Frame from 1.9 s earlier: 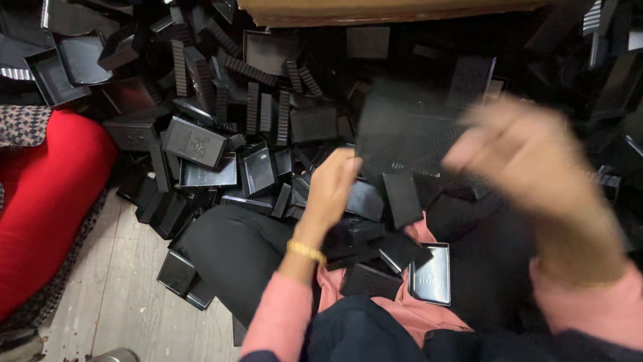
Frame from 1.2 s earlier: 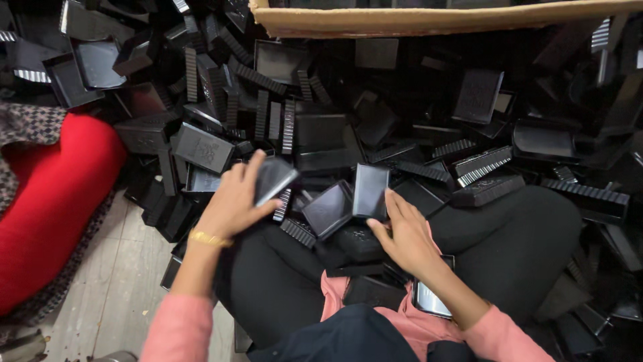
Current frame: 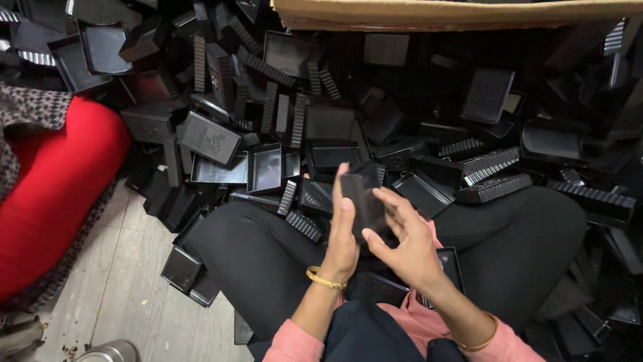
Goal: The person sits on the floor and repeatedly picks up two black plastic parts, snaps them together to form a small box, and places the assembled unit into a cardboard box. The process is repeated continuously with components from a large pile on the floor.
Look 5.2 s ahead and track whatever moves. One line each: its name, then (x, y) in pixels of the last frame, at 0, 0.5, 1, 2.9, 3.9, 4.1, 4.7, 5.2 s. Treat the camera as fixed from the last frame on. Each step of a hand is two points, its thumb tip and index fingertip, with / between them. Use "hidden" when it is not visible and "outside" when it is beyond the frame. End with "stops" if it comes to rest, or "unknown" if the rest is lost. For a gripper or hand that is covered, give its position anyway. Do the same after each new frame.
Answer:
black plastic box half: (372, 204) (355, 227) hidden hidden hidden hidden hidden hidden
black plastic box half: hidden (343, 180) (343, 182) (467, 10) hidden hidden hidden hidden
black plastic box half: hidden (375, 189) (375, 189) (480, 16) hidden hidden hidden hidden
black plastic box half: hidden hidden hidden (362, 192) (358, 202) (357, 195) (376, 215) (380, 218)
black plastic box half: hidden hidden hidden hidden (377, 208) (382, 209) (387, 216) (389, 221)
left hand: (344, 199)/(343, 169) (334, 186)/(326, 204) (348, 199)/(339, 181) (359, 173)/(350, 173) (342, 199)/(368, 190) (351, 201)/(370, 190) (373, 210)/(377, 176) (377, 211)/(374, 183)
right hand: (368, 236)/(378, 192) (369, 243)/(372, 216) (395, 83)/(384, 88) (541, 76)/(505, 62) (372, 236)/(381, 222) (377, 229)/(389, 210) (388, 217)/(400, 181) (391, 217)/(383, 202)

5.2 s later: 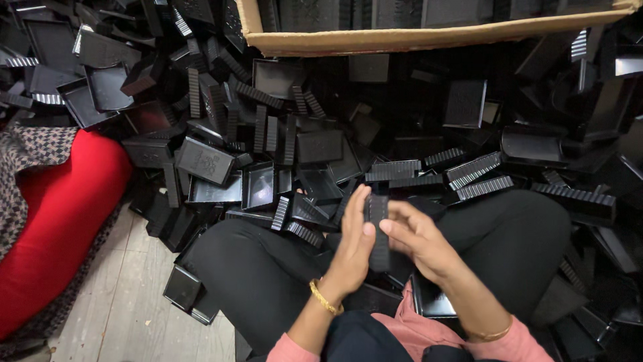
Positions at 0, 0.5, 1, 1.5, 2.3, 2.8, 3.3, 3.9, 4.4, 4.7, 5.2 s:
black plastic box half: (374, 229) (370, 212) hidden hidden hidden hidden hidden hidden hidden hidden hidden
black plastic box half: (383, 231) (368, 228) hidden hidden hidden hidden hidden hidden hidden hidden hidden
black plastic box half: (320, 146) (320, 146) (309, 134) (286, 184) (299, 175) (301, 174) (306, 198) (326, 268) (367, 270) (370, 265) (368, 276)
black plastic box half: hidden hidden hidden hidden hidden hidden (356, 152) (465, 263) (393, 260) (385, 262) (365, 288)
left hand: (368, 221)/(366, 194) (341, 188)/(339, 197) (336, 151)/(330, 111) (271, 182)/(264, 152) (277, 174)/(275, 144) (279, 174)/(281, 142) (270, 182)/(299, 158) (290, 251)/(326, 225) (341, 241)/(366, 226) (347, 243)/(367, 225) (327, 238)/(326, 253)
right hand: (385, 227)/(378, 213) (382, 237)/(386, 219) (366, 140)/(362, 137) (355, 145)/(362, 133) (319, 129)/(322, 110) (319, 135)/(321, 127) (361, 160)/(361, 125) (458, 254)/(443, 224) (387, 294)/(401, 232) (382, 305)/(388, 255) (370, 301)/(371, 271)

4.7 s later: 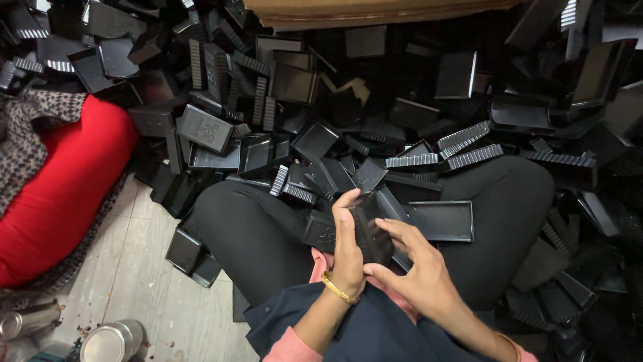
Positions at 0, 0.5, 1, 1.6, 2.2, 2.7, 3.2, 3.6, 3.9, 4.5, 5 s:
black plastic box half: (378, 231) (357, 254) hidden hidden hidden hidden hidden hidden hidden hidden hidden
black plastic box half: (320, 231) (332, 234) (342, 236) (332, 216) (345, 231) (432, 27) hidden hidden hidden hidden hidden
black plastic box half: hidden hidden (335, 177) (347, 229) (341, 249) (438, 36) hidden hidden hidden hidden hidden
black plastic box half: hidden hidden hidden hidden hidden hidden (338, 203) (336, 227) (338, 236) (350, 226) (354, 69)
black plastic box half: hidden (387, 209) (387, 209) (387, 209) (387, 209) (387, 209) (409, 204) (371, 212) (362, 218) (348, 237) (356, 74)
left hand: (340, 211)/(361, 196) (322, 206)/(321, 223) (336, 235)/(326, 210) (311, 195)/(331, 177) (316, 198)/(321, 210) (328, 205)/(326, 203) (333, 218)/(331, 204) (328, 198)/(335, 178) (308, 198)/(342, 183) (314, 192)/(338, 204) (273, 202)/(299, 200)
right hand: (373, 272)/(381, 225) (361, 264)/(364, 238) (327, 182)/(347, 159) (350, 258)/(351, 212) (360, 255)/(347, 233) (464, 102)/(446, 79) (411, 215)/(415, 186) (392, 214)/(385, 206) (356, 247)/(369, 203) (360, 255)/(357, 222) (396, 115)/(390, 106)

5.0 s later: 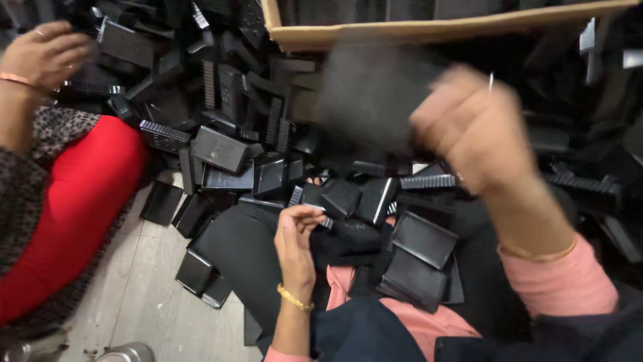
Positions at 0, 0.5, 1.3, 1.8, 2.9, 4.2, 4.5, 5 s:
large cardboard box: (442, 22) (442, 22) (421, 12) (407, 76) (386, 97) stops
black plastic box half: hidden (375, 161) (506, 181) hidden (431, 230) (407, 116) hidden hidden
black plastic box half: hidden hidden hidden hidden (385, 221) (399, 110) hidden hidden
black plastic box half: hidden hidden hidden hidden hidden (432, 218) (409, 211) (377, 233)
left hand: (285, 221)/(311, 218) (336, 168)/(342, 166) outside (321, 76)/(324, 49) (402, 231)/(398, 214) (330, 219)/(333, 203) (350, 245)/(364, 227) (362, 219)/(358, 199)
right hand: (421, 142)/(412, 132) (379, 175)/(385, 155) (515, 206)/(524, 188) (611, 82)/(620, 69) (450, 249)/(458, 230) (467, 156)/(442, 143) (410, 202)/(409, 181) (374, 270)/(389, 239)

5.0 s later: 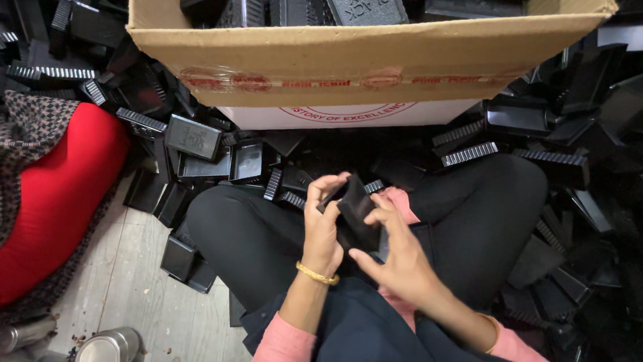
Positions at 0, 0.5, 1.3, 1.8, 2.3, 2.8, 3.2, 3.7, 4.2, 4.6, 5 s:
black plastic box half: hidden hidden (350, 221) (267, 218) (347, 222) (347, 232) (386, 36) hidden hidden hidden hidden
black plastic box half: (390, 252) (390, 252) (390, 252) (385, 237) (365, 212) (344, 246) (388, 45) hidden hidden hidden hidden
black plastic box half: hidden hidden hidden (342, 215) (342, 215) (342, 215) (342, 215) (341, 232) (349, 235) (326, 218) (343, 224)
black plastic box half: hidden hidden hidden hidden hidden hidden (384, 241) (385, 233) (379, 250) (359, 252) (360, 227)
left hand: (344, 201)/(340, 180) (317, 192)/(343, 181) (355, 245)/(355, 219) (268, 227)/(258, 195) (331, 212)/(339, 181) (304, 204)/(311, 216) (324, 197)/(319, 176) (326, 230)/(327, 193) (326, 207)/(344, 195) (301, 204)/(324, 186) (329, 210)/(348, 193)
right hand: (357, 249)/(370, 218) (357, 252)/(369, 208) (447, 106)/(439, 99) (387, 265)/(395, 228) (367, 251)/(376, 208) (360, 261)/(361, 235) (463, 77)/(430, 51) (401, 231)/(399, 217) (377, 251)/(379, 231) (368, 284)/(351, 234) (357, 261)/(367, 216)

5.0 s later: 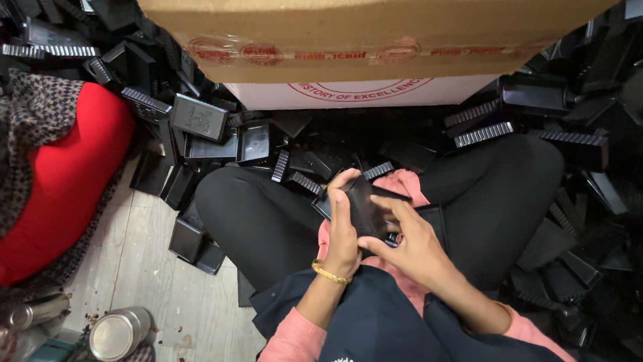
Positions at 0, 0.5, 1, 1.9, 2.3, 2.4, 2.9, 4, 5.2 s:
black plastic box half: (369, 209) (352, 229) outside outside outside outside hidden hidden hidden
black plastic box half: hidden (345, 189) (330, 201) (384, 202) (394, 205) (394, 207) (399, 216) outside outside
black plastic box half: hidden hidden hidden (546, 204) (426, 213) (426, 215) (423, 216) outside outside
black plastic box half: hidden hidden hidden hidden hidden hidden hidden (561, 126) (415, 193)
left hand: (337, 192)/(355, 176) (328, 192)/(322, 203) (373, 189)/(371, 166) (372, 186)/(372, 163) (366, 159)/(397, 160) (367, 160)/(398, 162) (377, 158)/(408, 166) (407, 104)/(411, 81) (387, 164)/(410, 157)
right hand: (365, 244)/(374, 199) (362, 240)/(369, 218) (495, 111)/(492, 92) (497, 231)/(537, 190) (413, 250)/(427, 206) (415, 252)/(426, 208) (414, 253)/(421, 212) (559, 110)/(567, 132) (403, 231)/(421, 195)

